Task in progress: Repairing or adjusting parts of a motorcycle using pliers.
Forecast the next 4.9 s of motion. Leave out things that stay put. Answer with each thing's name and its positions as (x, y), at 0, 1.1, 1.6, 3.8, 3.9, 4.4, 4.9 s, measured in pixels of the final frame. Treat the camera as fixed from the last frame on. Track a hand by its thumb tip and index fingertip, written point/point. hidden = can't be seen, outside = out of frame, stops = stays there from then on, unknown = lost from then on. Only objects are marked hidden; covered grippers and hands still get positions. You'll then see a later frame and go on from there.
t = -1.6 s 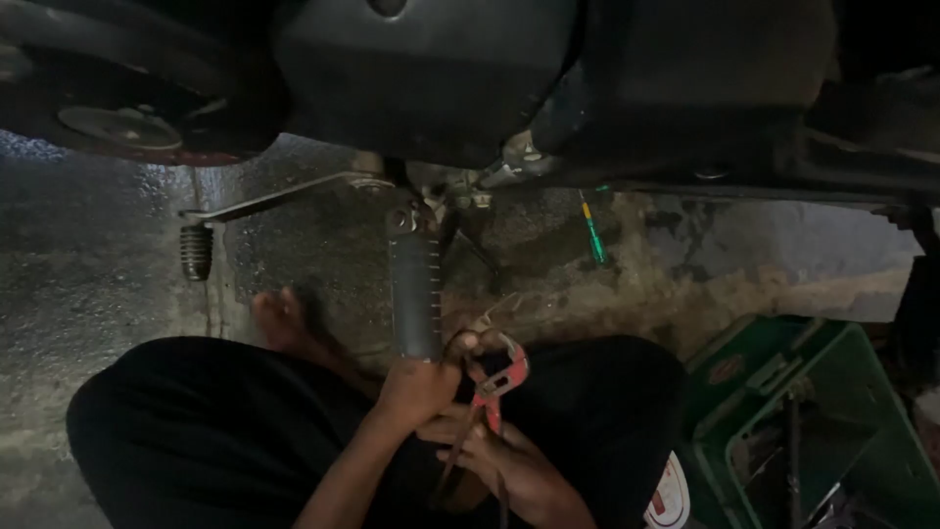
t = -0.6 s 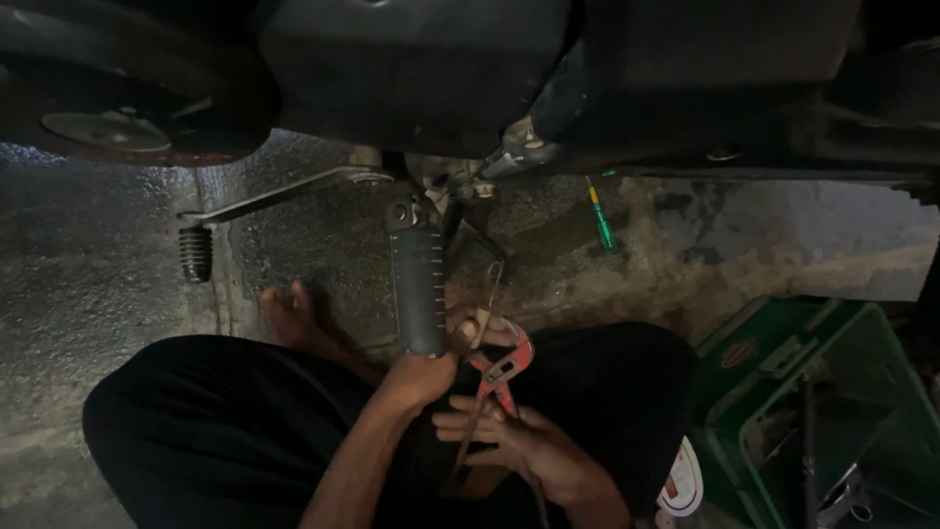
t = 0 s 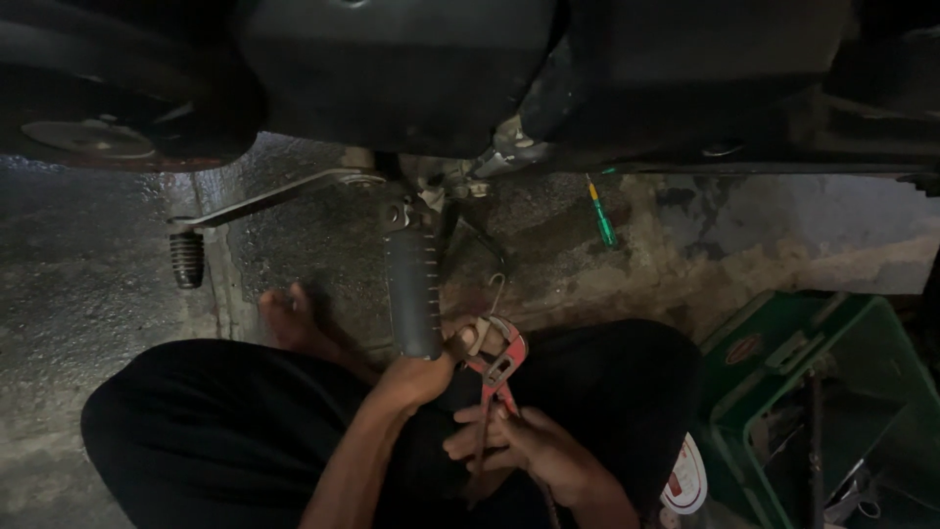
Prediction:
red water pump pliers: (493, 394) (493, 391) (487, 391) (483, 388) (486, 382) (474, 361) (474, 354)
hooked metal coil spring: (480, 334) (487, 332) (476, 331) (483, 336) (482, 332) (470, 308) (464, 291)
left hand: (477, 327)/(489, 339) (466, 339)/(474, 327) (471, 324)/(487, 324) unknown
right hand: (503, 399)/(463, 416) (486, 386)/(470, 428) (482, 389)/(461, 430) (449, 400)/(460, 414) (442, 403)/(458, 414) (441, 380)/(456, 392) (448, 365)/(455, 373)

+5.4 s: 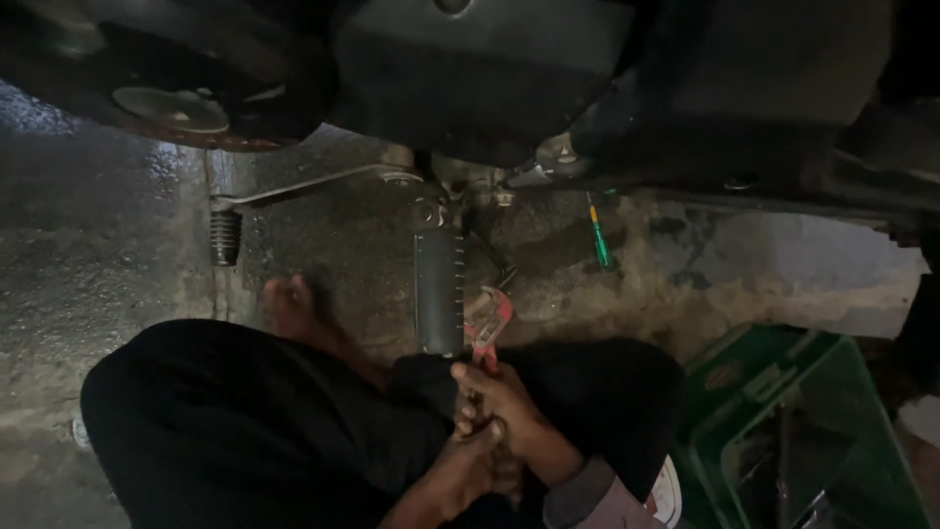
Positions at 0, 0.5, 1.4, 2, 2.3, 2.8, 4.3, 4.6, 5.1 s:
red water pump pliers: (483, 359) (491, 335) hidden hidden hidden hidden hidden hidden hidden
hooked metal coil spring: (477, 307) (495, 288) hidden hidden hidden hidden hidden hidden hidden
left hand: (495, 417)/(512, 436) (508, 401)/(505, 426) (459, 326)/(455, 323) (464, 310)/(455, 302) (461, 304)/(457, 303) (464, 313)/(458, 301) (464, 304)/(452, 318) (461, 307)/(454, 312) (446, 328)/(442, 328)
right hand: (457, 367)/(467, 385) (506, 338)/(512, 336) (506, 335)/(494, 316) (504, 323)/(496, 308) (500, 316)/(502, 318) (496, 324)/(495, 322) (494, 331)/(494, 335) (493, 321)/(500, 331) (501, 336)/(497, 313)

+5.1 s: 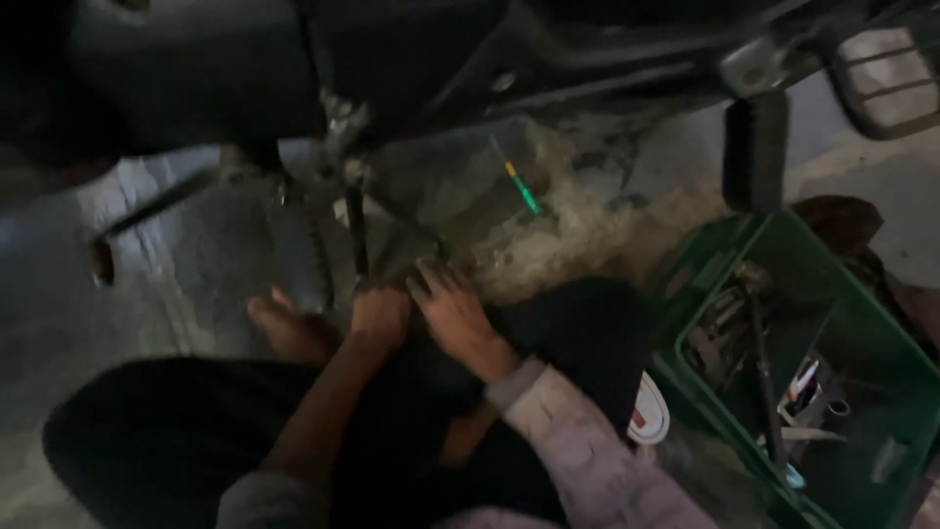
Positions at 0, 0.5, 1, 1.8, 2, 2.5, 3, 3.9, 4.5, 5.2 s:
red water pump pliers: hidden (471, 302) (479, 308) (458, 302) (464, 306) (460, 299) (456, 314) (434, 335) (426, 338) (430, 342)
hooked metal coil spring: hidden (510, 249) (507, 257) (479, 248) (492, 253) (481, 242) (460, 256) (397, 264) (401, 274) (406, 278)
left hand: (398, 316)/(396, 317) (445, 357)/(436, 354) (457, 397)/(425, 340) (424, 357)/(413, 334) (427, 357)/(414, 336) (421, 362)/(411, 344) (408, 340)/(379, 295) (389, 296)/(386, 254) (398, 285)/(394, 271) (399, 286)/(396, 268)
right hand: (435, 306)/(423, 285) (435, 313)/(421, 308) (441, 304)/(441, 328) (427, 312)/(423, 318) (421, 305)/(431, 314) (420, 308)/(417, 298) (427, 316)/(418, 319) (427, 344)/(407, 342) (417, 344)/(402, 348) (423, 334)/(406, 380)

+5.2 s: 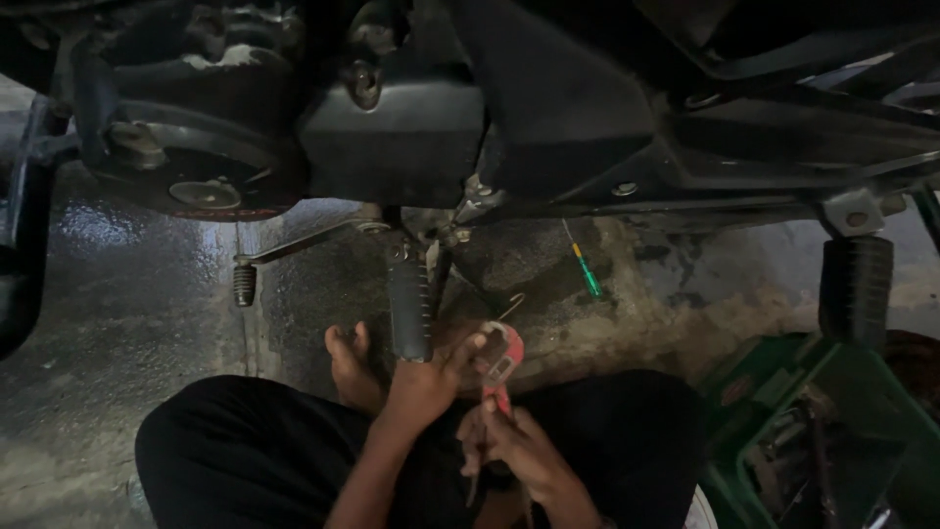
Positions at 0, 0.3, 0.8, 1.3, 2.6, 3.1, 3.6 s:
right hand: (489, 391)/(465, 434) (490, 400)/(471, 445) (489, 409)/(452, 443) stops

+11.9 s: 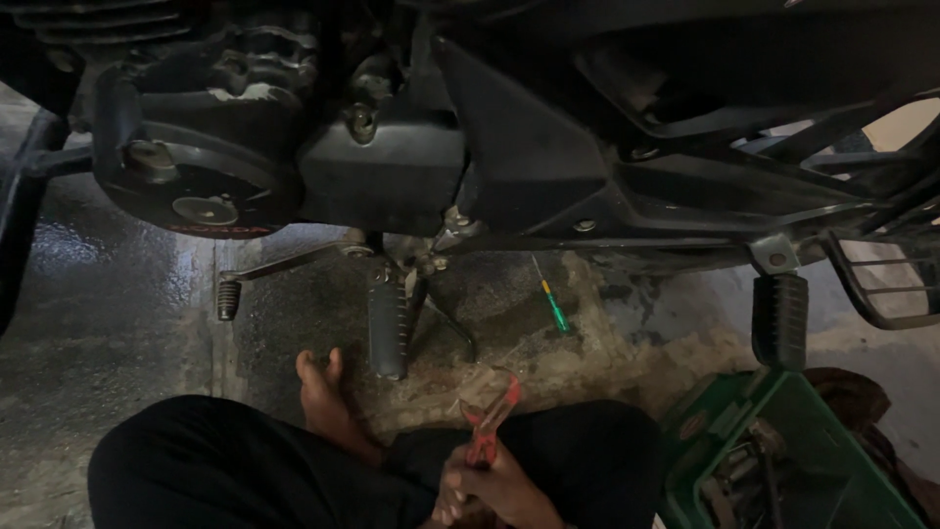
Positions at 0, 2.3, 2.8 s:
red water pump pliers: (482, 444) hidden (467, 460)

